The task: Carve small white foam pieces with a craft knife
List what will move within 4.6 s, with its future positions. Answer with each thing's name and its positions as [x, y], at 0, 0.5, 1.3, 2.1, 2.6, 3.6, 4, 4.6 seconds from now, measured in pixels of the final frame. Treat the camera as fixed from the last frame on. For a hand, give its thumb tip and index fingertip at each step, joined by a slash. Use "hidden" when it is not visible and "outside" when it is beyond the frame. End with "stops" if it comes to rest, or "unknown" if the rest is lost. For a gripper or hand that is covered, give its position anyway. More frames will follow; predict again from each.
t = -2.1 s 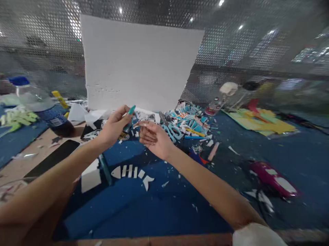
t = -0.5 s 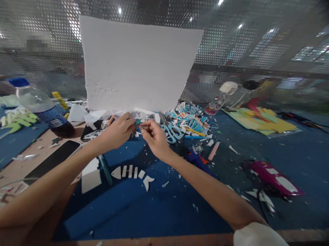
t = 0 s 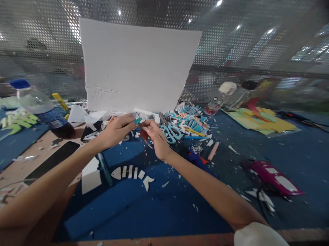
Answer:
left hand: [139, 122]/[132, 132] [145, 127]/[140, 136] [135, 117]/[129, 125] [129, 112]/[129, 119] [128, 110]/[124, 120] [121, 104]/[121, 110] [126, 108]/[129, 115] [133, 117]/[136, 119]
right hand: [144, 127]/[142, 130] [140, 126]/[144, 136] [148, 120]/[147, 134] [147, 120]/[147, 132] [147, 119]/[147, 131] [158, 117]/[164, 132] [159, 117]/[165, 132] [164, 116]/[165, 134]

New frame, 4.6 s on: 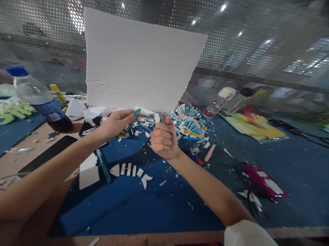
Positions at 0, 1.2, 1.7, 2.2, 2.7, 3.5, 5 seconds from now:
left hand: [136, 115]/[139, 117] [127, 125]/[129, 128] [127, 125]/[129, 127] [127, 126]/[129, 127] [127, 125]/[129, 127] [130, 118]/[129, 121] [123, 114]/[119, 120]
right hand: [167, 116]/[166, 133] [134, 142]/[130, 127] [136, 143]/[131, 129] [137, 143]/[132, 131] [138, 142]/[130, 133] [138, 143]/[128, 133] [143, 111]/[136, 118]

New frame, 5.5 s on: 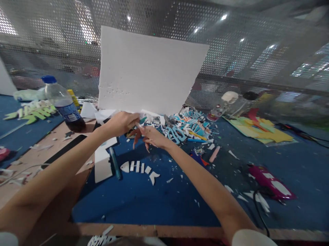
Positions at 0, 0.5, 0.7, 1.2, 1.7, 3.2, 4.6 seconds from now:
left hand: [137, 121]/[135, 124] [134, 108]/[137, 114] [142, 115]/[140, 114] [143, 118]/[143, 113] [137, 116]/[137, 110] [136, 112]/[131, 109] [140, 118]/[138, 113]
right hand: [138, 127]/[130, 138] [150, 114]/[145, 125] [149, 115]/[147, 126] [152, 113]/[149, 123] [158, 113]/[152, 115] [151, 114]/[146, 119] [146, 118]/[147, 124]

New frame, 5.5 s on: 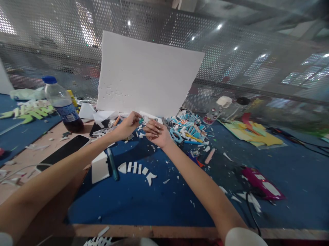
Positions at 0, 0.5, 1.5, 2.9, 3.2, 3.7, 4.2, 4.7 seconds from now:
left hand: [139, 122]/[140, 119] [140, 126]/[142, 120] [139, 118]/[133, 123] [128, 103]/[124, 108] [127, 103]/[122, 108] [128, 103]/[123, 109] [134, 110]/[132, 116] [136, 112]/[134, 117]
right hand: [152, 120]/[160, 127] [150, 120]/[159, 128] [147, 119]/[146, 123] [150, 119]/[150, 128] [154, 117]/[154, 121] [155, 118]/[158, 125] [144, 120]/[143, 119] [140, 123]/[139, 123]

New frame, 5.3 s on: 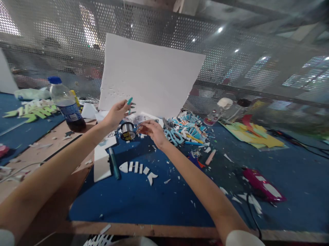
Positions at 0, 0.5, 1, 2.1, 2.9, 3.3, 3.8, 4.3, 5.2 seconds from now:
left hand: [131, 102]/[130, 108] [126, 100]/[126, 105] [127, 98]/[124, 106] [123, 97]/[121, 103] [130, 104]/[124, 110] [134, 119]/[132, 118] [140, 131]/[138, 134] [132, 137]/[132, 141] [132, 139]/[133, 145]
right hand: [144, 123]/[143, 124] [145, 123]/[143, 125] [147, 125]/[143, 123] [144, 122]/[145, 120] [145, 123]/[146, 128] [144, 123]/[146, 129] [139, 125]/[142, 130] [136, 133]/[143, 138] [149, 133]/[152, 140]

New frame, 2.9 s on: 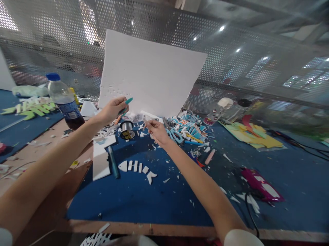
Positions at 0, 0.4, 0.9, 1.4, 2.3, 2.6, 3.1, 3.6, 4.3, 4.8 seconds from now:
light blue scissors: [174, 134] [174, 134] [174, 134] [174, 134] [174, 134] [174, 134] [170, 132] [168, 131] [170, 130] [151, 142]
left hand: [130, 102]/[124, 108] [133, 118]/[132, 117] [139, 130]/[137, 133] [131, 136]/[131, 140] [132, 138]/[132, 144] [130, 134]/[132, 139] [130, 135]/[128, 140] [130, 134]/[128, 140] [125, 131]/[122, 137] [118, 127]/[116, 132]
right hand: [145, 122]/[146, 127] [144, 122]/[145, 128] [138, 124]/[141, 129] [136, 132]/[142, 137] [148, 132]/[152, 139] [149, 131]/[148, 138] [159, 130]/[162, 128] [169, 136]/[174, 131] [165, 129]/[166, 134] [161, 129]/[152, 152]

